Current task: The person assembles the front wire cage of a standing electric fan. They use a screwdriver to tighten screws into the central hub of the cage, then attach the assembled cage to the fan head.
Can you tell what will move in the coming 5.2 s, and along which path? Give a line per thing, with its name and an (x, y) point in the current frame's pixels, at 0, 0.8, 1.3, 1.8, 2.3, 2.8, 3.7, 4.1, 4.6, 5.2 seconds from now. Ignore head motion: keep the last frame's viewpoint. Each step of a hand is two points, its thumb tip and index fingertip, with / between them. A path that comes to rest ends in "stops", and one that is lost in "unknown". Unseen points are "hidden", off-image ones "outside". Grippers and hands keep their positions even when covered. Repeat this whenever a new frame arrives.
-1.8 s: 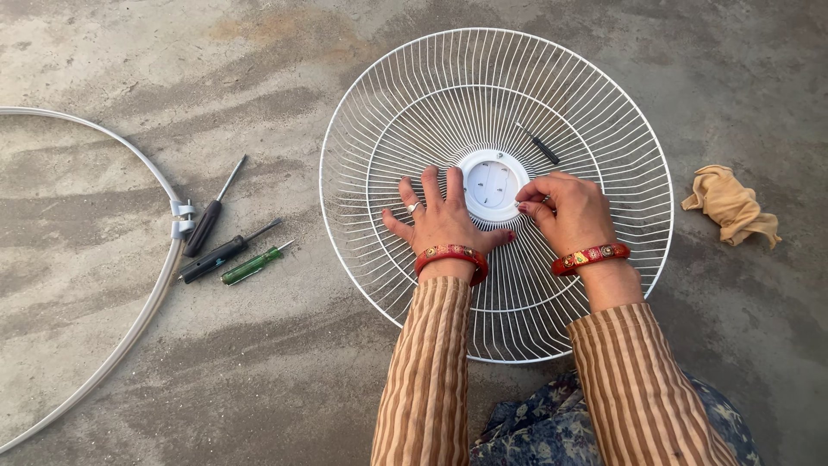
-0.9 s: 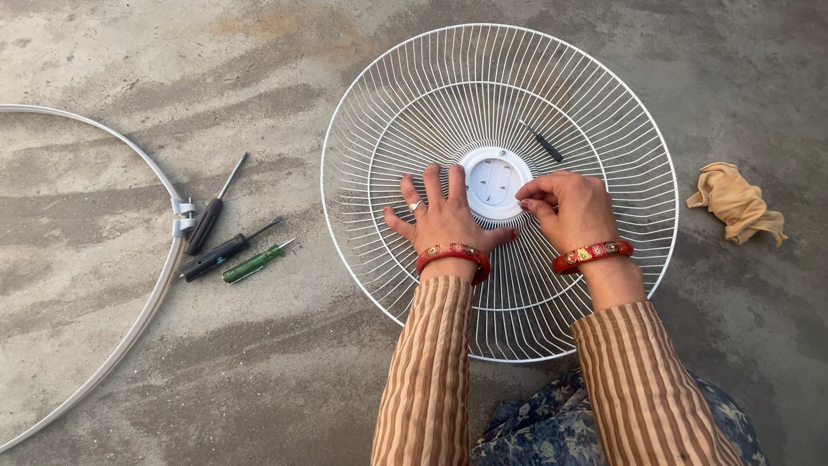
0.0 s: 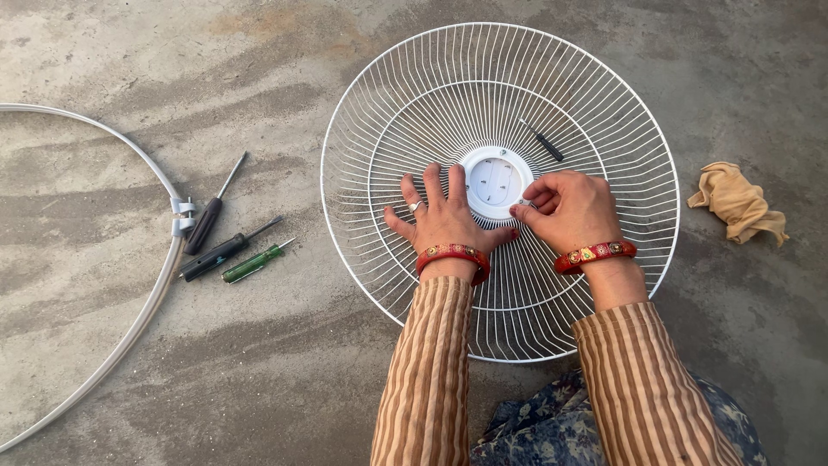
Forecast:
small black screwdriver: (543, 144) (543, 144) (543, 144) (543, 144) (543, 144) (543, 144) (548, 141) (546, 128) (554, 124) (527, 134)
left hand: (519, 242)/(455, 168) (520, 241)/(454, 169) (521, 240)/(455, 168) (520, 240)/(455, 170) (520, 239)/(456, 168) (520, 237)/(458, 169) (525, 245)/(459, 164) (506, 236)/(470, 141) (500, 245)/(472, 150) (507, 246)/(470, 149)
right hand: (517, 211)/(530, 200) (520, 204)/(520, 195) (522, 207)/(525, 199) (518, 206)/(524, 200) (513, 198)/(529, 198) (515, 194)/(529, 214) (551, 147)/(568, 137) (539, 134)/(548, 126) (542, 125)/(551, 112) (527, 130)/(530, 118)

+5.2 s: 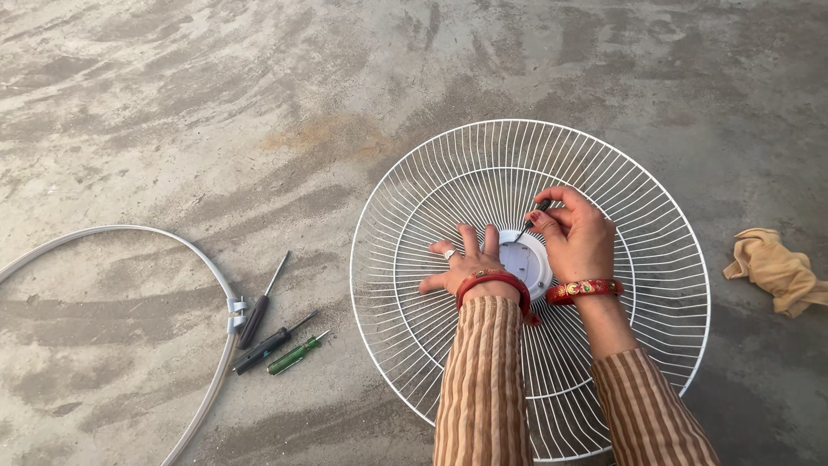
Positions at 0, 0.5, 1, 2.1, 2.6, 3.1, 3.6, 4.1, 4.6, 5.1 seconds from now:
small black screwdriver: (536, 215) (537, 208) (535, 208) (516, 205) (519, 203) (512, 205) (515, 204) (516, 208) (521, 209) (506, 206)
right hand: (536, 211)/(538, 199) (536, 205)/(538, 193) (530, 205)/(536, 195) (516, 203)/(522, 200) (513, 211)/(541, 203) (496, 210)/(519, 200) (516, 202)/(529, 203) (517, 206)/(519, 198) (514, 212)/(535, 214) (508, 211)/(515, 206)

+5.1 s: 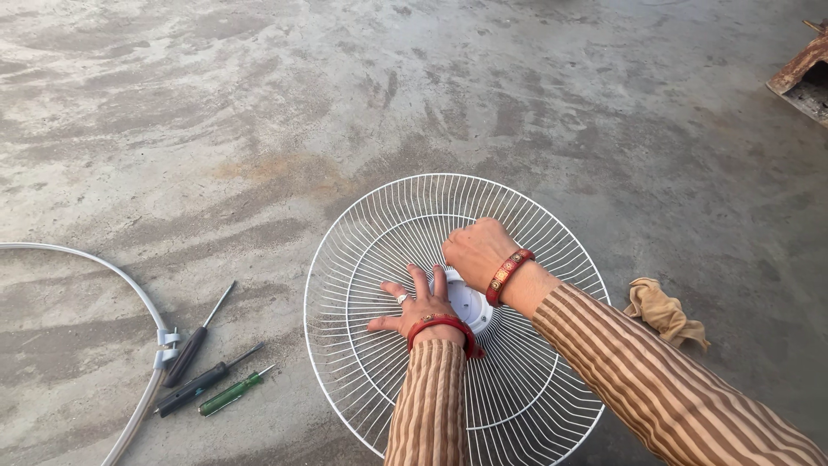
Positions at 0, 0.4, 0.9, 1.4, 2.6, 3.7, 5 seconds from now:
small black screwdriver: (457, 254) (476, 252) stops
left hand: (483, 352)/(434, 266) (484, 352)/(434, 265) (476, 346)/(436, 260) (490, 358)/(436, 264) (477, 344)/(439, 260) (467, 332)/(438, 265) (485, 357)/(437, 264)
right hand: (457, 259)/(464, 255) (471, 256)/(489, 253) (470, 258)/(475, 255) (466, 250)/(476, 249) (475, 254)/(490, 257) (470, 246)/(470, 241) (479, 255)/(485, 243)

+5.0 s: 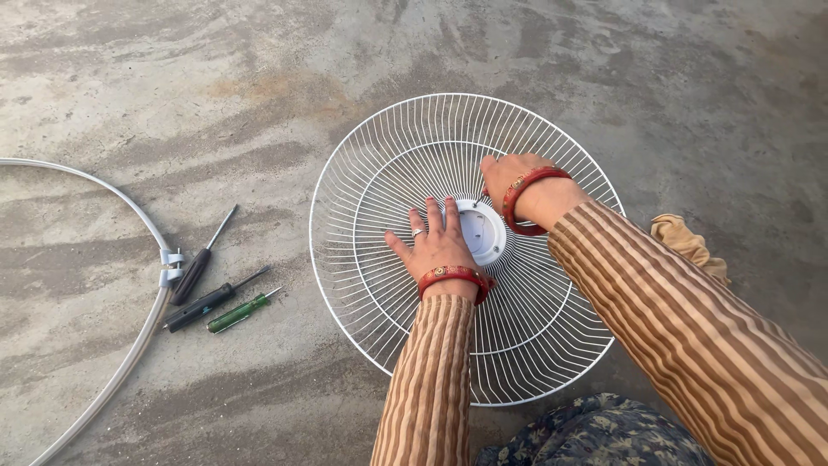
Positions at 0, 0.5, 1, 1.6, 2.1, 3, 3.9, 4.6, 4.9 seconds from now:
small black screwdriver: (488, 186) (483, 186) (493, 186) (490, 184) (473, 224) (467, 217) stops
left hand: (492, 292)/(448, 197) (493, 292)/(446, 198) (481, 282)/(448, 196) (502, 287)/(423, 216) (493, 300)/(435, 229) stops
right hand: (493, 189)/(500, 178) (489, 187)/(496, 189) (509, 185)/(503, 168) (490, 182)/(491, 180) (466, 222)/(471, 224) (466, 216)/(467, 215) (468, 214)/(471, 215) (454, 205)/(457, 195) (448, 213)/(461, 196)

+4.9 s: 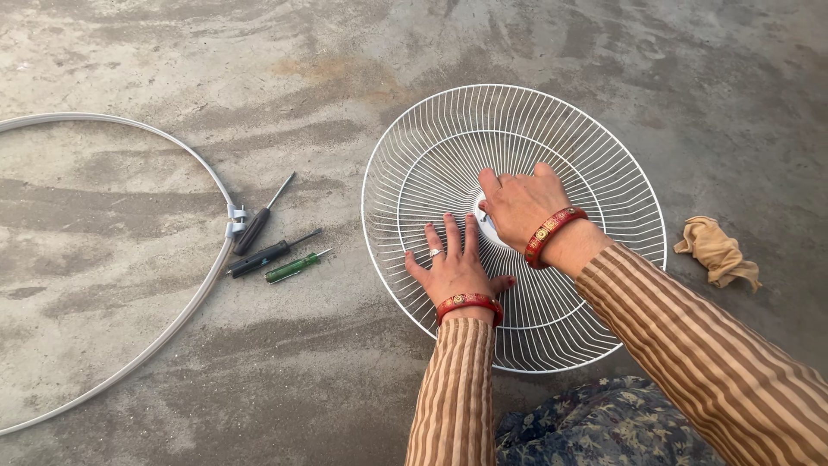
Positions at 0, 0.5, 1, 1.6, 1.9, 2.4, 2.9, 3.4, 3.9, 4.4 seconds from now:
small black screwdriver: (497, 207) (496, 205) (499, 204) (550, 212) (549, 222) (550, 220) (549, 220) (547, 222) (545, 222) (541, 227)
left hand: (518, 288)/(468, 216) (519, 288)/(469, 217) (518, 288)/(469, 217) (513, 289)/(472, 210) (500, 280)/(474, 201) (504, 284)/(477, 199) (508, 285)/(476, 198) stops
right hand: (482, 203)/(496, 190) (484, 194)/(488, 186) (498, 196)/(507, 191) (554, 209)/(549, 208) (555, 213)/(551, 214) (554, 210)/(551, 214) (554, 211)/(554, 216) (541, 214)/(561, 217) (540, 214)/(552, 206) (535, 214)/(561, 218)

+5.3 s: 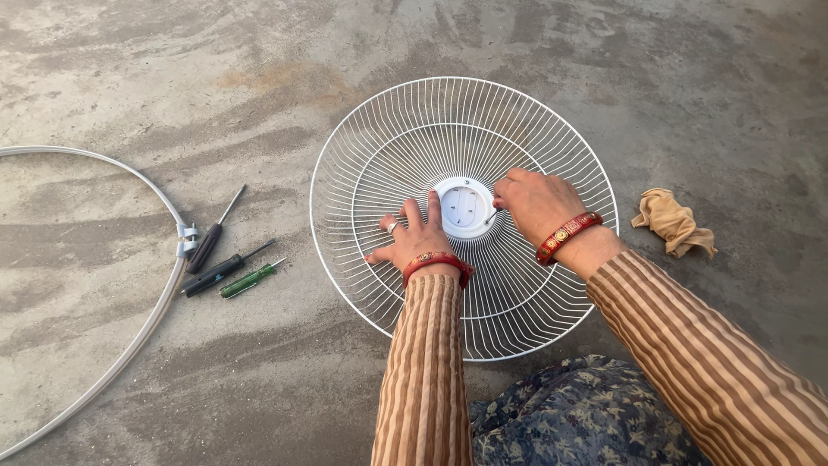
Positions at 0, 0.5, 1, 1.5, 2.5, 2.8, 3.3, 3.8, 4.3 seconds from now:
right hand: (497, 203)/(506, 200) (498, 208)/(524, 217) (492, 205)/(512, 209) (493, 203)/(508, 203) (503, 198)/(505, 196) (493, 203)/(518, 205) (492, 209)/(501, 207) (505, 205)/(517, 203) (498, 202)/(522, 216)

